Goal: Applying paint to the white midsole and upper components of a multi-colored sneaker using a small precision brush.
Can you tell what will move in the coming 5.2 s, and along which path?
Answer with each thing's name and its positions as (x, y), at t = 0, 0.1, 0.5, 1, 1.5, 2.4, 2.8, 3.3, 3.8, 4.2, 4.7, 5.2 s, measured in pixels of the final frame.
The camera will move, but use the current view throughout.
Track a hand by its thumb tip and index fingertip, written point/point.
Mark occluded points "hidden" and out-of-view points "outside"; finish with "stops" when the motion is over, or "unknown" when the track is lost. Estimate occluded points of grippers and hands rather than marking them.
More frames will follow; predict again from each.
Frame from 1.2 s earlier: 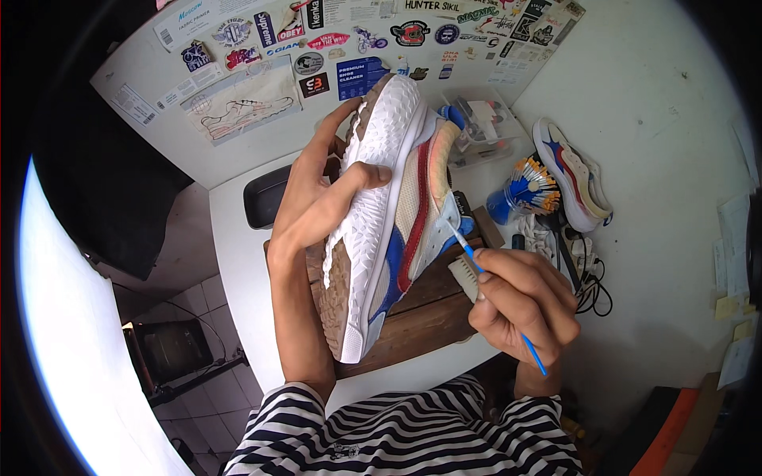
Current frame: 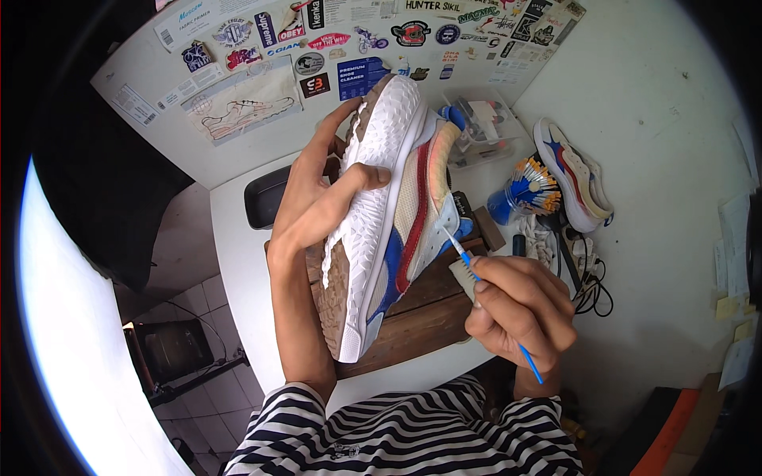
multi-colored sneaker with white midsole: (391, 214) (389, 213) (391, 214) (391, 216) (391, 214) (386, 211) (385, 212) (365, 202) (329, 192) (340, 193) (340, 194) (347, 195)
small blue paintbrush: (492, 305) (501, 295) (490, 307) (488, 304) (485, 301) (489, 304) (487, 300) (532, 282) (489, 189) (470, 188) (488, 190) (499, 207)
left hand: (377, 181)/(353, 107) (375, 179)/(352, 107) (376, 180)/(353, 106) (374, 181)/(351, 107) (375, 179)/(352, 106) (371, 175)/(348, 102) (369, 173)/(347, 103) (343, 167)/(324, 98) (296, 159)/(278, 101) (311, 162)/(292, 98) (312, 162)/(294, 98) (319, 159)/(300, 99)
right hand: (480, 287)/(483, 282) (485, 279)/(490, 273) (480, 288)/(484, 281) (477, 283)/(481, 277) (471, 286)/(475, 279) (477, 289)/(483, 286) (477, 285)/(479, 278) (517, 276)/(529, 267) (474, 191)/(480, 190) (460, 192)/(465, 191) (474, 192)/(481, 188) (486, 208)/(490, 202)

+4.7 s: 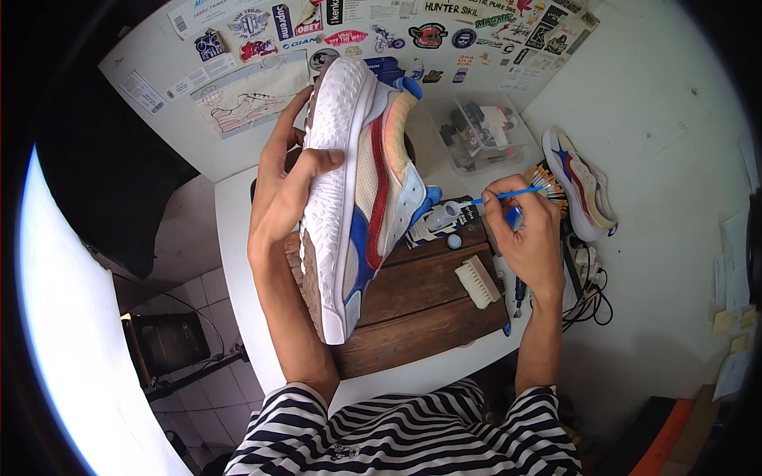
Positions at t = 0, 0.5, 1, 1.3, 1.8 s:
multi-colored sneaker with white midsole: (355, 193) (361, 194) (390, 220) (397, 223) (398, 223)
small blue paintbrush: (501, 196) (511, 214) (544, 258) (536, 254) (540, 248)
left hand: (330, 159)/(312, 93) (336, 156)/(317, 95) (373, 182)/(370, 106) (387, 191)/(385, 109) (389, 190)/(384, 108)
right hand: (488, 198)/(494, 194) (498, 214)/(502, 208) (536, 253)/(547, 243) (522, 251)/(533, 241) (524, 243)/(534, 233)

